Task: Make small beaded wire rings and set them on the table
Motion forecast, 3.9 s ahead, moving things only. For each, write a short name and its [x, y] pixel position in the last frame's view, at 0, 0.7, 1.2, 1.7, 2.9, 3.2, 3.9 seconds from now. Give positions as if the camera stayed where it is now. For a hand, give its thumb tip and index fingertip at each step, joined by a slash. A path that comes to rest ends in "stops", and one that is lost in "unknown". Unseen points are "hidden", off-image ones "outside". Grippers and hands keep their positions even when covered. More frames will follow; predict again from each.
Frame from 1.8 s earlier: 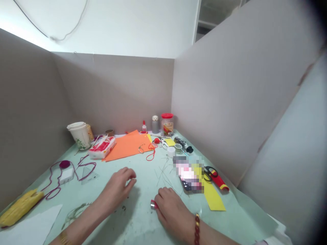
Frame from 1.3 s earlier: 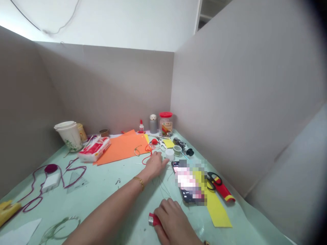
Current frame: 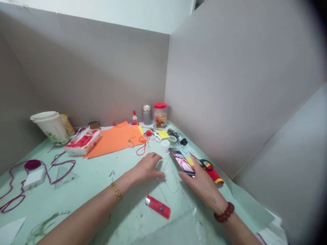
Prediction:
smartphone: [183, 163] [186, 156] [184, 156] [189, 164] [188, 173] stops
white thread spool: [165, 145] [165, 145] [165, 145] [165, 145] [165, 136] [165, 134] [175, 131]
left hand: [164, 176]/[163, 161] [170, 174]/[171, 177] [149, 149]/[148, 149] [141, 145]/[142, 146] [126, 129]/[129, 129] [122, 136]/[125, 137] [119, 132]/[119, 136]
right hand: [183, 170]/[191, 155] [193, 160]/[197, 156] [191, 163]/[195, 156] [189, 170]/[195, 156] [165, 150]/[164, 146] [166, 138]/[167, 132] [173, 131]/[172, 126]

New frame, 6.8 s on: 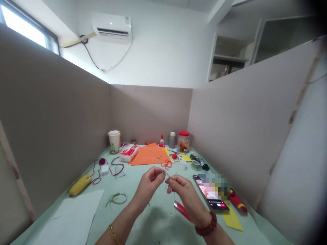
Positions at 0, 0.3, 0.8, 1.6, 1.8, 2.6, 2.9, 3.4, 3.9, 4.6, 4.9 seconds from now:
knotted green cord piece: [167, 175] [157, 184] [152, 177] [166, 184] [167, 185] [171, 186] [170, 185] [168, 182] [165, 179] [153, 177] [145, 170]
left hand: [165, 173]/[165, 175] [156, 175]/[156, 178] [146, 166]/[146, 171] [166, 182]/[163, 183] [166, 182]/[166, 187] [170, 188]/[167, 192] [166, 182]/[168, 189] [168, 184]/[168, 192] [165, 183]/[167, 189] [154, 171]/[155, 178] [145, 164]/[145, 169]
right hand: [169, 179]/[167, 184] [157, 189]/[157, 199] [160, 187]/[158, 193] [165, 186]/[164, 189] [169, 184]/[169, 188] [175, 180]/[175, 183] [172, 183]/[173, 186] [173, 178]/[168, 182] [162, 187]/[163, 194] [160, 191]/[159, 198] [159, 196]/[156, 199]

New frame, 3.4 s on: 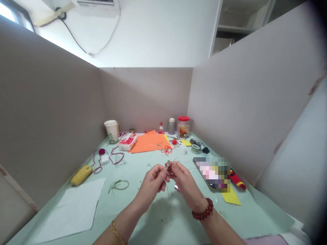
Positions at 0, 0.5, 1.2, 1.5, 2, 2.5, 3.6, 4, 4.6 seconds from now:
green thread spool: [195, 149] [195, 149] [195, 149] [195, 149] [195, 149] [195, 149] [195, 146] [195, 145] [203, 114]
knotted green cord piece: [168, 167] [165, 165] [153, 163] [144, 157] [140, 160] [165, 165] [179, 166] stops
left hand: [167, 169]/[168, 177] [164, 169]/[166, 174] [152, 158]/[153, 164] [142, 152]/[142, 157] [135, 149]/[134, 154] [159, 167]/[157, 172] [166, 185]/[169, 186] unknown
right hand: [172, 164]/[167, 168] [161, 173]/[162, 180] [159, 177]/[158, 183] [159, 181]/[156, 184] [159, 188]/[158, 192] [164, 174]/[161, 172] [191, 144]/[189, 144] [195, 148]/[192, 143] [199, 116]/[202, 114]

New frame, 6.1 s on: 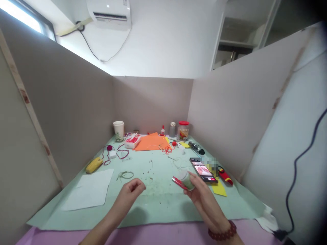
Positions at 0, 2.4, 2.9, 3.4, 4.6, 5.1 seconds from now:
green thread spool: [186, 180] [198, 210] [185, 192] [177, 180] hidden [162, 178]
left hand: [145, 183]/[143, 192] [123, 194]/[120, 205] [96, 183]/[93, 193] [107, 174]/[105, 181] [113, 180]/[113, 191] unknown
right hand: [192, 175]/[186, 171] [190, 202]/[190, 209] unknown

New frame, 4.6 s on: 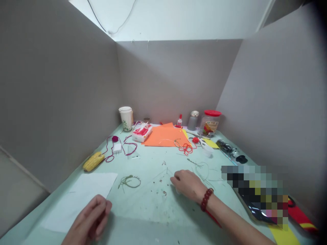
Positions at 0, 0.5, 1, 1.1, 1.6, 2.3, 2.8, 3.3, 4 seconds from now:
green thread spool: hidden [186, 217] outside outside outside outside outside outside outside
right hand: [175, 177]/[179, 187] [179, 192]/[175, 197] [186, 238]/[184, 234] outside/[187, 244] outside outside outside outside outside

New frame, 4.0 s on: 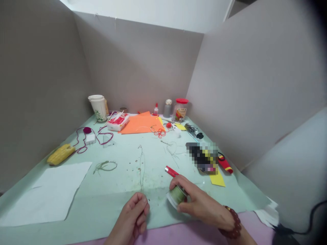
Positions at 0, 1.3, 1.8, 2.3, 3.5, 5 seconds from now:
green thread spool: [177, 197] [186, 168] stops
right hand: [184, 209]/[173, 193] [155, 186]/[152, 190] [144, 173]/[142, 175] [145, 176]/[145, 174] [212, 159]/[200, 152] [215, 165]/[204, 160]

